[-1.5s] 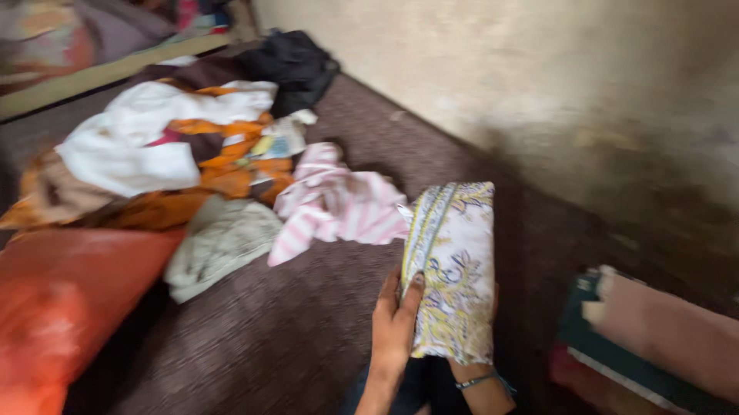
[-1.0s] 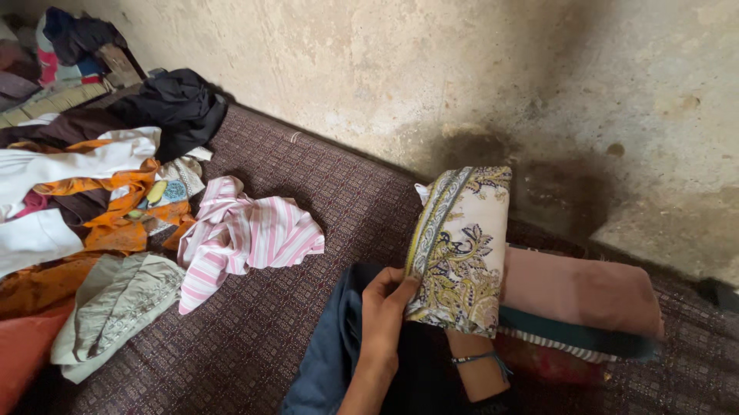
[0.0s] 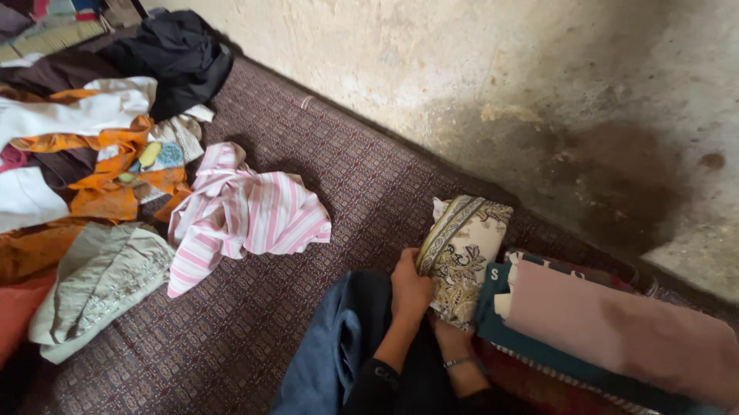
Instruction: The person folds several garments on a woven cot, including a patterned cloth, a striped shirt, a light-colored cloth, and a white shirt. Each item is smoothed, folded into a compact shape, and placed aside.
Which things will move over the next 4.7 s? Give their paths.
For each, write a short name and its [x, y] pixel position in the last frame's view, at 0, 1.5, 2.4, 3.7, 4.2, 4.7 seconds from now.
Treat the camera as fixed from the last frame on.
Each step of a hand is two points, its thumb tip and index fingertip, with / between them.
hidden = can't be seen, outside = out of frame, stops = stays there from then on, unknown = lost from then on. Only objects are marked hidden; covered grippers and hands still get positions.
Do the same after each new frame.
pink and white striped shirt: [242, 214] [242, 214] [246, 218] [160, 334] [96, 384] [129, 407]
left hand: [429, 279]/[418, 254] [51, 407]/[62, 377] [67, 392]/[76, 374] [48, 388]/[65, 383] outside outside/[72, 411]
right hand: [465, 291]/[448, 274] [252, 290]/[241, 277] [275, 255]/[270, 240] [214, 346]/[200, 312] [215, 307]/[212, 318] [184, 392]/[172, 332]

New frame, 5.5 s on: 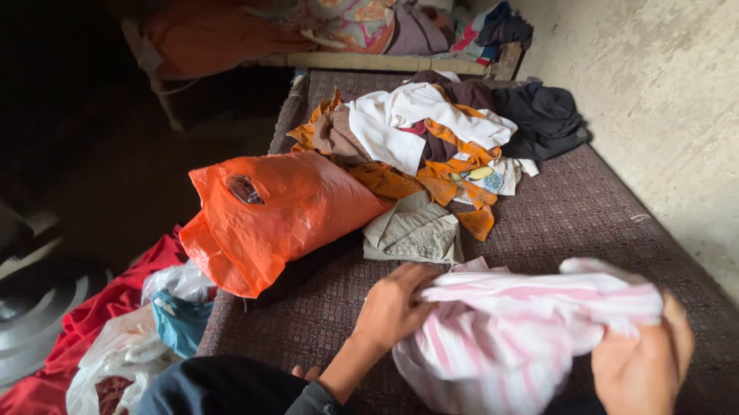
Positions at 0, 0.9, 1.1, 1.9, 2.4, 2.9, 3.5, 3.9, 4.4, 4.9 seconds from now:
pink and white striped shirt: [514, 329] [483, 173] [492, 174] [430, 288] [422, 292] [452, 309] [453, 302] [433, 309] [430, 321] [426, 320]
left hand: [428, 306]/[430, 280] [325, 53]/[310, 68] [341, 13]/[327, 17] [362, 265]/[358, 244] [356, 306]/[360, 285] [376, 379]/[379, 379] [392, 307]/[388, 295] [303, 268]/[308, 256] [394, 313]/[389, 274] [396, 311]/[404, 278]
right hand: [632, 304]/[605, 285] outside outside [480, 360]/[461, 330] [516, 303]/[507, 294] [570, 330]/[556, 304] [515, 314]/[507, 287] [516, 310]/[512, 282] [488, 315]/[484, 290] [454, 315]/[452, 301]

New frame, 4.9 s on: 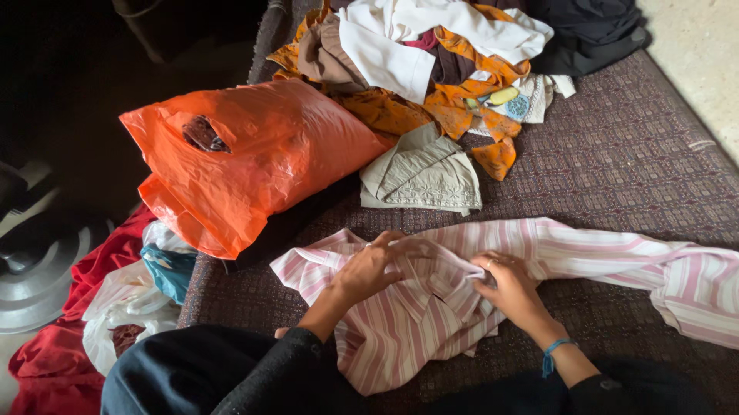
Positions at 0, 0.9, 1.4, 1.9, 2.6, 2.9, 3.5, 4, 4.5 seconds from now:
pink and white striped shirt: [439, 294] [525, 292] [469, 332] [451, 333] [491, 320] [610, 222] outside outside outside
left hand: [405, 280]/[414, 242] [447, 234]/[448, 186] [414, 256]/[392, 228] [433, 263]/[428, 238] [443, 285]/[439, 233] [425, 250]/[458, 215] [520, 203]/[518, 150] [589, 212]/[628, 178] outside/[638, 177]
right hand: [472, 282]/[470, 266] [655, 244]/[665, 218] [486, 262]/[498, 257] [452, 256]/[455, 257] [513, 220]/[503, 196] outside unknown

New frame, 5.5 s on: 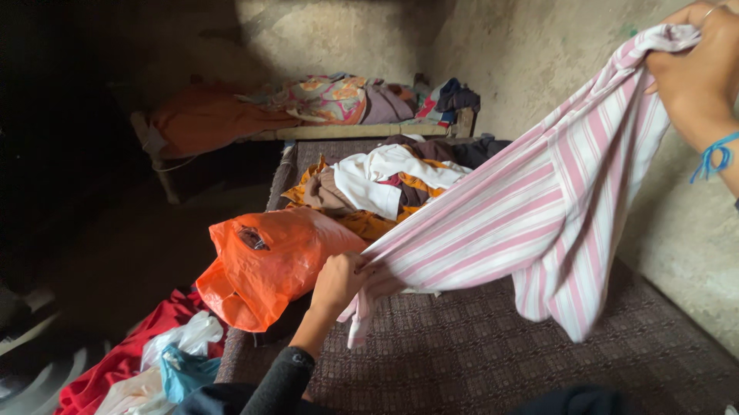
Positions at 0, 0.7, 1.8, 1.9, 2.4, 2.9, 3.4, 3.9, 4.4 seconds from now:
pink and white striped shirt: [543, 202] [533, 172] [474, 299] [470, 312] [483, 299] [497, 308] [501, 316] [503, 311] [492, 308]
left hand: [372, 268]/[364, 264] [275, 141]/[261, 140] [310, 282]/[311, 276] [304, 297]/[311, 291] [388, 255]/[405, 241] [535, 341]/[549, 325] [472, 352]/[470, 330] [457, 349]/[463, 339] [462, 336]/[444, 314]
right hand: [655, 59]/[657, 49] [675, 51]/[691, 33] [564, 377]/[554, 357] [554, 395]/[544, 387] [546, 338]/[535, 333] [637, 357]/[614, 339] [637, 338]/[626, 324] [601, 326]/[610, 307] [545, 345]/[537, 326]

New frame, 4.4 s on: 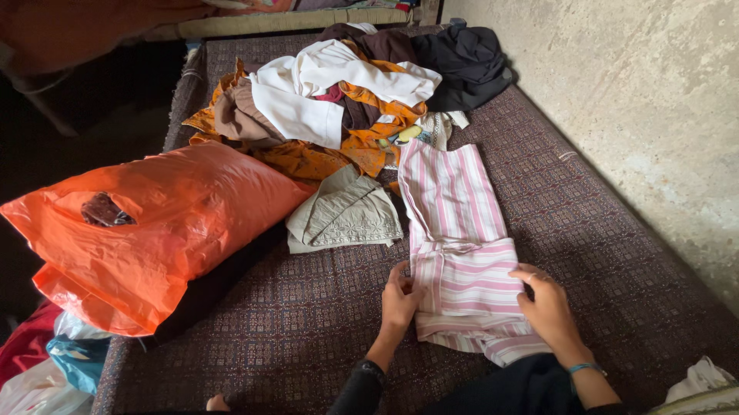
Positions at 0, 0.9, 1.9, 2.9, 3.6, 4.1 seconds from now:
pink and white striped shirt: [460, 256] [459, 259] [455, 257] [451, 243] [457, 264] [452, 260]
left hand: [425, 291]/[404, 266] [420, 276]/[419, 255] [404, 301]/[403, 304] [439, 327]/[440, 277] [422, 272]/[413, 258] [444, 314]/[434, 262]
right hand: [520, 295]/[511, 274] [514, 304]/[512, 292] [517, 300]/[511, 290] [499, 320]/[472, 278] [506, 271]/[506, 249] [489, 308]/[460, 264]

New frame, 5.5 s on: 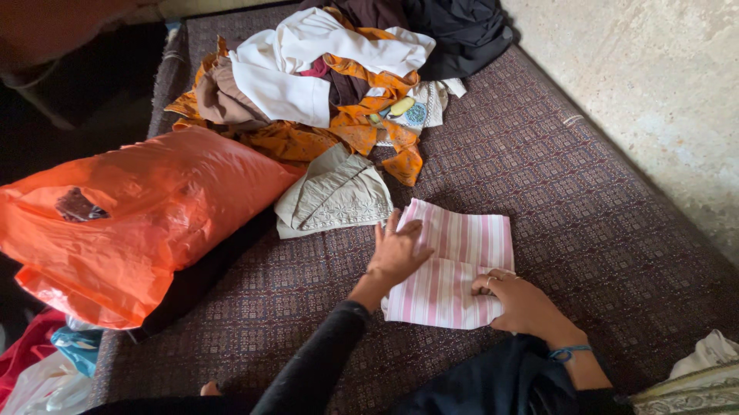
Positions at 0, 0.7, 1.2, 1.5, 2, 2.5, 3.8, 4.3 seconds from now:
left hand: [434, 252]/[422, 225] [304, 273]/[309, 249] [404, 247]/[399, 242] [427, 226]/[415, 227] [410, 227]/[409, 224] [377, 234]/[382, 231] outside outside
right hand: [497, 323]/[476, 290] [483, 312]/[463, 287] [476, 275]/[470, 265] [468, 274]/[461, 268] [460, 280]/[455, 272] [472, 287]/[467, 247] [464, 274]/[456, 238] unknown

